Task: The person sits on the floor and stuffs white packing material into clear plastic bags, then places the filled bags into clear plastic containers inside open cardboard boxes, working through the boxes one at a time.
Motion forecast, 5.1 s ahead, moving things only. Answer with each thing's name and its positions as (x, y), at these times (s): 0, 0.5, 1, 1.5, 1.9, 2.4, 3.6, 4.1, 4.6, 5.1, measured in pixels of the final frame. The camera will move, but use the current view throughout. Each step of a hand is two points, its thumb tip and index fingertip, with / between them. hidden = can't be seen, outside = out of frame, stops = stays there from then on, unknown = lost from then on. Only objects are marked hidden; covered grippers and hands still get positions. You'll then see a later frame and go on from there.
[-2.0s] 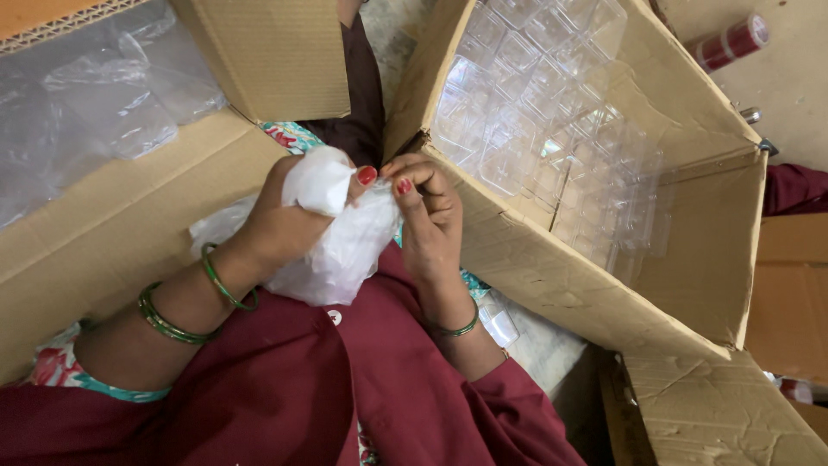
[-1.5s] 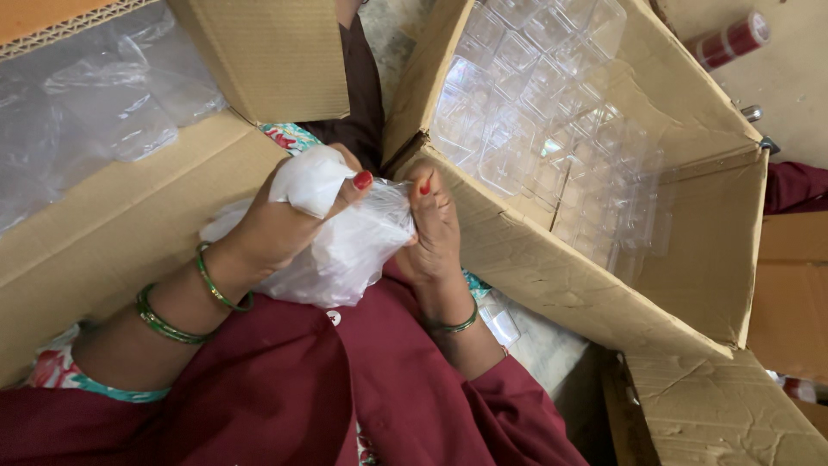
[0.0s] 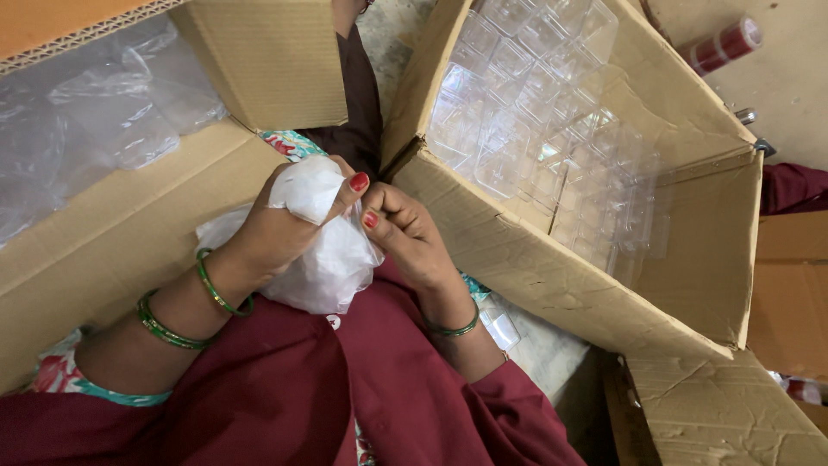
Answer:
bundle of white plastic bags: (317, 243) (315, 268) (406, 146) (397, 158) (387, 170) (453, 176) (414, 195) (373, 185) (349, 134) (145, 174)
clear plastic bag: hidden (405, 293) (506, 110) (475, 133) (446, 137) (525, 226) (487, 203) (453, 162) (398, 261) (302, 194)
clear plastic container: hidden hidden hidden hidden hidden (532, 137) (494, 179) (457, 167) (400, 268) (303, 199)
left hand: (360, 184)/(349, 197) (361, 254)/(346, 251) (464, 67)/(454, 58) (443, 92)/(438, 80) (458, 86)/(443, 80) (478, 128)/(478, 75) (460, 142)/(469, 117) (410, 120)/(403, 96) (420, 136)/(409, 113) (215, 146)/(176, 103)
right hand: (373, 215)/(373, 228) (444, 323)/(446, 308) (518, 62)/(517, 48) (488, 83)/(495, 89) (498, 83)/(500, 91) (535, 122)/(545, 121) (537, 141)/(535, 155) (494, 134)/(485, 133) (448, 220)/(422, 202) (329, 218)/(350, 164)

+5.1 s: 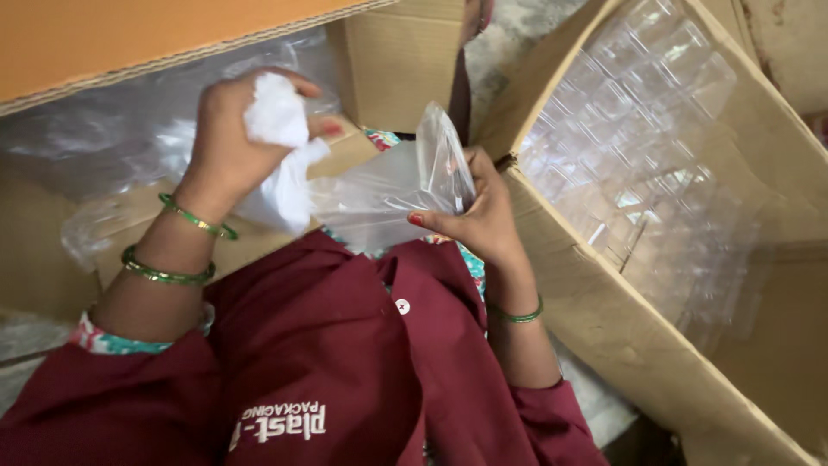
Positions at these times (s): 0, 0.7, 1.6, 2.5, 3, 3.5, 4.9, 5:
bundle of white plastic bags: (278, 149) (233, 154) (396, 180) (408, 211) (411, 229) (433, 202) (431, 216) (430, 216)
clear plastic bag: (395, 192) (198, 87) hidden hidden hidden hidden hidden hidden
clear plastic container: (395, 197) (198, 87) hidden hidden hidden hidden hidden hidden
left hand: (336, 136)/(316, 95) (217, 20)/outside (419, 143)/(426, 128) (454, 166)/(459, 153) (459, 198)/(456, 188) (477, 159)/(477, 137) (467, 160)/(456, 157) (466, 158)/(455, 158)
right hand: (414, 219)/(442, 173) (340, 223)/(345, 162) (451, 186)/(455, 136) (455, 187)/(463, 180) (465, 191)/(461, 193) (512, 187)/(494, 174) (525, 188)/(509, 199) (521, 183)/(507, 190)

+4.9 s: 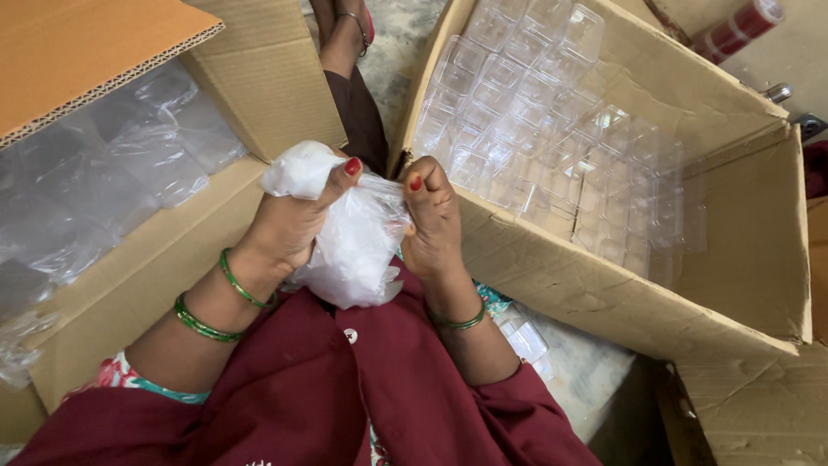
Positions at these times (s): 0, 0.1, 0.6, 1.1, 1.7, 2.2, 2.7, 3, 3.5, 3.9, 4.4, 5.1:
bundle of white plastic bags: (339, 230) (339, 231) (334, 241) (400, 188) (395, 177) (373, 156) (383, 140) (380, 144) (379, 150) (394, 167) (402, 190) (410, 196)
clear plastic bag: hidden hidden (373, 238) (510, 142) (496, 110) (506, 118) (501, 117) (501, 117) (593, 84) (481, 136) (502, 127) (513, 118)
clear plastic container: hidden hidden hidden hidden hidden hidden hidden hidden (532, 122) (474, 132) (487, 126) (500, 123)
left hand: (353, 168)/(347, 168) (354, 166)/(348, 169) (362, 180)/(359, 189) (450, 115)/(449, 120) (435, 119)/(436, 115) (444, 103)/(446, 105) (456, 150)/(451, 141) (455, 146)/(450, 141) (456, 103)/(460, 93) (435, 104)/(423, 93) (426, 106)/(422, 91) (439, 103)/(430, 108)
right hand: (417, 177)/(411, 191) (412, 174)/(406, 184) (388, 200)/(385, 209) (554, 87)/(544, 84) (458, 130)/(454, 129) (479, 146)/(476, 151) (462, 160)/(471, 166) (457, 159)/(463, 160) (540, 96)/(533, 76) (506, 99)/(488, 86) (533, 98)/(515, 90) (513, 111)/(502, 103)

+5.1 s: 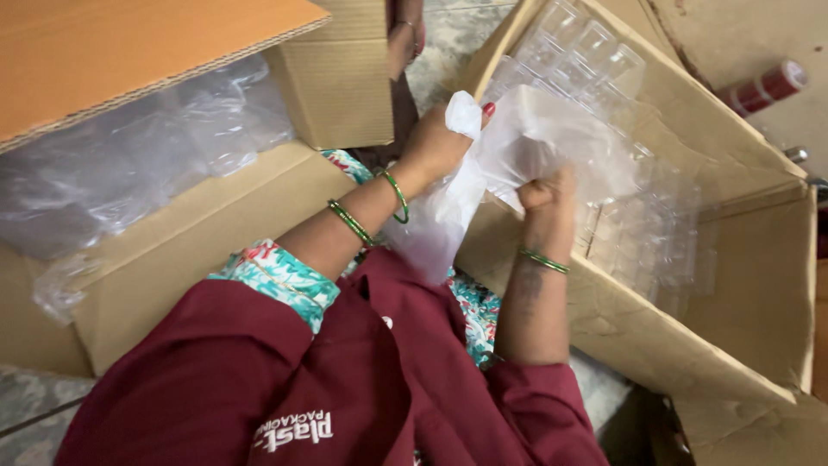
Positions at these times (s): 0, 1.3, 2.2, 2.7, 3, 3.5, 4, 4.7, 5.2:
bundle of white plastic bags: (442, 201) (297, 129) (260, 187) (242, 215) (290, 251) (280, 257) (220, 288) (287, 274) (290, 271)
clear plastic bag: (550, 142) (368, 252) hidden hidden hidden hidden hidden hidden hidden
clear plastic container: (533, 145) (371, 259) hidden hidden hidden hidden hidden hidden hidden
clear plastic container: hidden hidden hidden hidden (541, 230) (530, 238) (544, 233) (494, 137) (474, 174)
left hand: (485, 118)/(475, 121) (378, 110)/(349, 96) unknown
right hand: (548, 136)/(538, 127) (400, 230)/(383, 185) (322, 238)/(313, 209) (616, 163)/(623, 144) (565, 207)/(584, 198) (542, 262)/(541, 232) (555, 253)/(566, 224) (522, 126)/(521, 112) (481, 170)/(485, 169)

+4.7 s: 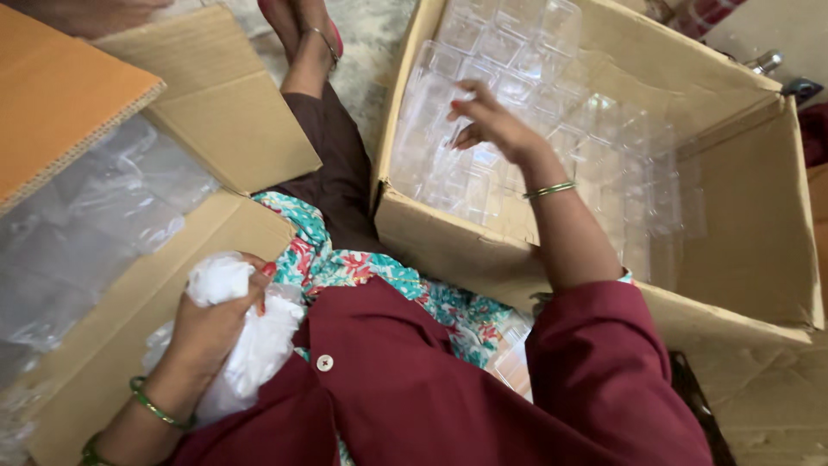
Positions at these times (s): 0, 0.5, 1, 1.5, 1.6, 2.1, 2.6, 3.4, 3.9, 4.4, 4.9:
clear plastic container: (430, 129) (423, 171) (430, 181) (430, 181) (430, 181) (430, 181) (430, 181) hidden hidden hidden hidden
clear plastic container: hidden hidden (528, 99) (527, 107) (532, 118) (518, 118) (521, 112) (436, 156) (426, 161) stops
clear plastic container: hidden hidden hidden hidden hidden hidden hidden hidden (480, 92) (478, 105) (550, 110)
left hand: (265, 277)/(264, 275) (269, 275)/(270, 278) (270, 280)/(272, 292) (270, 280)/(262, 303) (268, 280)/(265, 298) (266, 279)/(264, 298) (267, 277)/(264, 297) (270, 278)/(267, 298) (266, 281)/(265, 295) (262, 283)/(269, 292) (263, 278)/(270, 284)
right hand: (462, 106)/(459, 90) (434, 161)/(442, 157) (522, 74)/(544, 83) (512, 111)/(542, 100) (510, 121)/(553, 112) (508, 130)/(538, 119) (515, 131)/(553, 112) (438, 168)/(470, 175) (469, 69)/(490, 63) (458, 111)/(500, 84) (530, 113)/(562, 70)

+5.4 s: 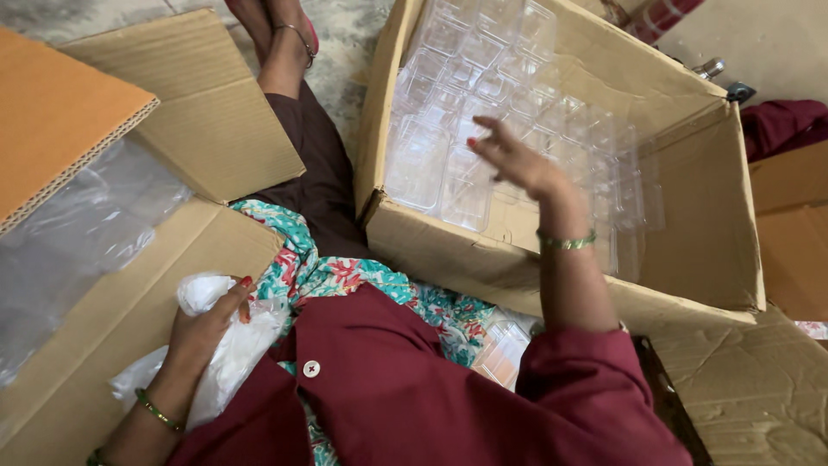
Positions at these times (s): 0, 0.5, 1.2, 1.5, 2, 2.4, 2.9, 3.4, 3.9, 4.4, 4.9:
bundle of white plastic bags: (230, 343) (223, 343) (244, 321) (244, 316) (253, 325) (231, 340) (187, 325) (287, 321) (295, 317) (293, 323) (284, 325)
clear plastic container: hidden (430, 85) (438, 103) (466, 100) (545, 130) (484, 135) (423, 140) stops
left hand: (243, 289)/(246, 306) (242, 297)/(239, 318) (251, 284)/(247, 307) (255, 279)/(252, 293) (264, 278)/(262, 293) (240, 279)/(241, 288) (176, 245)/(170, 250) (300, 243)/(294, 198) (331, 282)/(317, 240) (316, 268)/(315, 254) (312, 264)/(302, 263)
right hand: (474, 145)/(476, 124) (424, 112)/(425, 49) (438, 135)/(446, 87) (461, 125)/(478, 80) (547, 162)/(585, 129) (472, 159)/(529, 145) (392, 172)/(459, 139) (312, 305)/(331, 234) (350, 267)/(357, 255) (345, 269)/(346, 267) (339, 286)/(330, 254)

